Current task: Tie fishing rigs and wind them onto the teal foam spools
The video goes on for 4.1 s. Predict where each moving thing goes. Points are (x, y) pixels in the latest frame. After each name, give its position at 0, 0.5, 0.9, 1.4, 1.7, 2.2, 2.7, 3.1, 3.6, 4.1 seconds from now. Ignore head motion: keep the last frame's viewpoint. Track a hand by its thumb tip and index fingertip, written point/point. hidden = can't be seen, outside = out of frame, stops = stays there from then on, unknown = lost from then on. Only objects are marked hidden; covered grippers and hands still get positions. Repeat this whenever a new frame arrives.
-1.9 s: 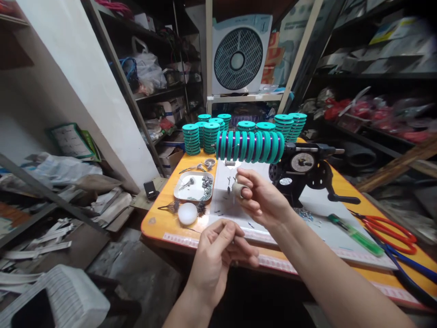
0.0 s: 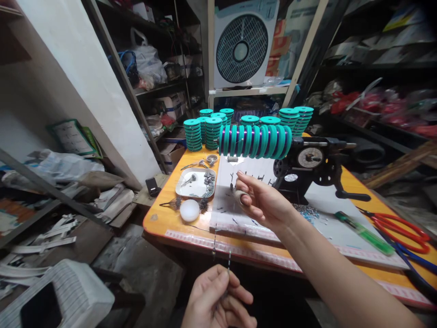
fishing rig with gray sinker and beads: (228, 276) (227, 278) (229, 265) (232, 247) (238, 260) (239, 263) (234, 269) (227, 256) hidden hidden
fishing rig with gray sinker and beads: hidden hidden hidden hidden hidden hidden hidden hidden (244, 211) (249, 241)
left hand: (230, 269)/(236, 286) (227, 269)/(236, 287) (226, 233)/(228, 221) (245, 210)/(248, 222) (244, 231)/(247, 243) (241, 233)/(248, 240) (239, 232)/(240, 242) (230, 235)/(232, 244) (221, 224)/(229, 207) (247, 229)/(261, 248)
right hand: (238, 172)/(245, 192) (239, 172)/(246, 190) (239, 171)/(246, 190) (242, 172)/(249, 189) (241, 172)/(248, 188) (243, 171)/(250, 188) (243, 171)/(249, 188) (244, 169)/(233, 171) (246, 174)/(242, 193) (250, 180)/(254, 199)

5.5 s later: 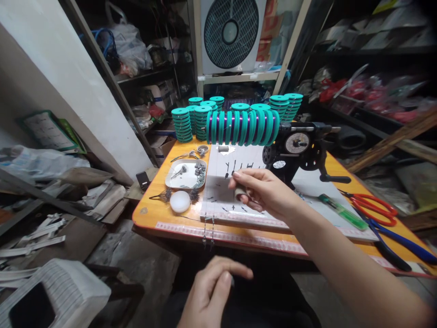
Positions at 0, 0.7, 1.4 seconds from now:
left hand: (233, 269)/(246, 278) (236, 191)/(246, 203) (233, 244)/(243, 261)
right hand: (235, 173)/(232, 187) (234, 162)/(239, 177) (233, 159)/(239, 171)

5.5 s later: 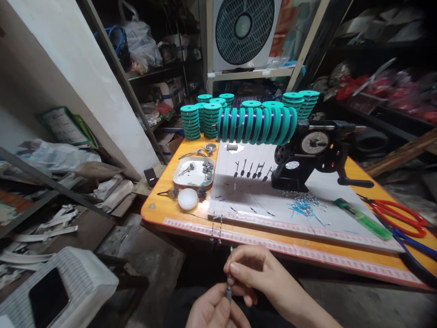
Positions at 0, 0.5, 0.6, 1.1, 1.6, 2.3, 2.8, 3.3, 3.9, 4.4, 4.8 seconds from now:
fishing rig with gray sinker and beads: (229, 292) (230, 291) (229, 291) (226, 265) (227, 232) (235, 253) (241, 270) (238, 272) (234, 275) (224, 274) (229, 249)
right hand: (230, 267)/(225, 272) (230, 253)/(228, 260) (230, 257)/(227, 262) (255, 217)/(245, 215) (243, 152)/(230, 155) (243, 143)/(251, 161) (245, 144)/(254, 162) (247, 160)/(236, 174) (233, 254)/(230, 256) (240, 209)/(231, 197) (244, 165)/(240, 178)

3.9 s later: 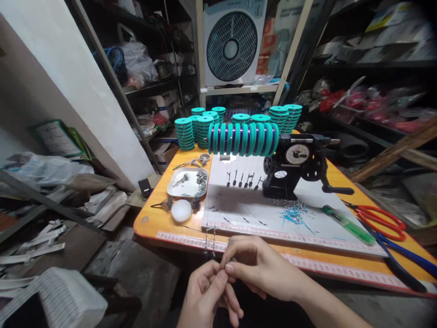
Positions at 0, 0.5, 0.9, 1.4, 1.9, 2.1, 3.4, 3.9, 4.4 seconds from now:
fishing rig with gray sinker and beads: (226, 290) (218, 289) (222, 262) (221, 257) (220, 252) stops
fishing rig with gray sinker and beads: hidden hidden hidden (248, 203) (244, 274) (242, 289) hidden (232, 251) (231, 253)
left hand: (229, 268)/(233, 282) (226, 260)/(231, 267) (209, 271)/(213, 262) (250, 203)/(259, 215) (243, 259)/(250, 285) (239, 272)/(246, 297) (233, 290)/(232, 314) (237, 189)/(245, 189) (239, 210)/(249, 222)
right hand: (225, 267)/(223, 269) (231, 220)/(223, 208) (234, 177)/(231, 189) (250, 172)/(249, 190) (243, 178)/(248, 193) (244, 178)/(248, 193) (238, 292)/(237, 298) (258, 185)/(250, 189) (236, 160)/(246, 177)

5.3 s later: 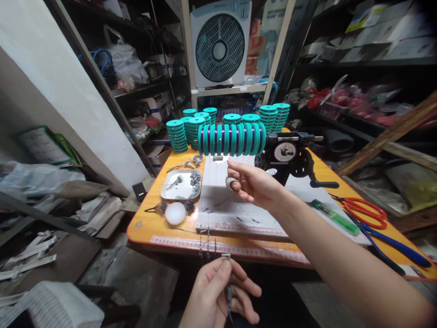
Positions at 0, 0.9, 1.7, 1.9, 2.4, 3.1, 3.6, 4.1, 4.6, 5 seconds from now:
fishing rig with gray sinker and beads: (229, 293) (230, 292) (226, 273) (228, 256) (231, 251) (235, 266) (225, 268) (217, 274) (217, 270) (216, 264)
left hand: (232, 259)/(243, 281) (230, 268)/(246, 292) (224, 259)/(239, 260) (218, 265)/(225, 258) (238, 182)/(241, 189) (234, 237)/(239, 245) (222, 244)/(231, 243) (221, 251)/(223, 254) (223, 248)/(222, 258) (220, 252)/(224, 253)
right hand: (227, 161)/(237, 177) (228, 160)/(237, 177) (231, 158)/(240, 173) (231, 159)/(239, 174) (232, 159)/(239, 176) (231, 159)/(240, 173) (243, 169)/(237, 177) (225, 215)/(219, 216) (219, 246)/(222, 252) (235, 176)/(231, 171)

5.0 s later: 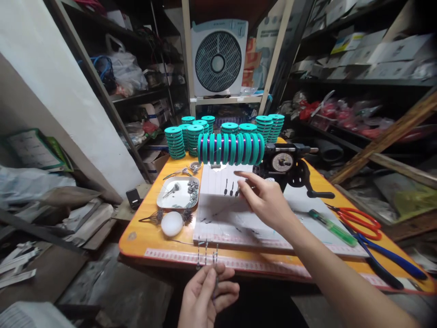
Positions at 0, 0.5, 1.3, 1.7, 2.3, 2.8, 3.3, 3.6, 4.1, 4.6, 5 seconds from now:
fishing rig with gray sinker and beads: (216, 281) (217, 275) (219, 261) (219, 261) (219, 261) (219, 261) (219, 261) (219, 261) (219, 261) (219, 261) hidden
fishing rig with gray sinker and beads: hidden (238, 214) (244, 291) (244, 301) (247, 256) (241, 259) (238, 296) (232, 297) (232, 297) (235, 286) (237, 261)
left hand: (219, 267)/(223, 267) (234, 238)/(227, 215) (241, 271)/(256, 299) (238, 279)/(257, 314) (240, 202)/(244, 200) (244, 211)/(250, 221) (240, 253)/(252, 268) (239, 259)/(250, 271) (238, 267)/(247, 282) (235, 272)/(247, 289) (236, 267)/(236, 252)
right hand: (235, 186)/(230, 181) (240, 180)/(236, 194) (239, 183)/(243, 198) (239, 183)/(243, 198) (238, 193)/(239, 208) (237, 170)/(244, 185) stops

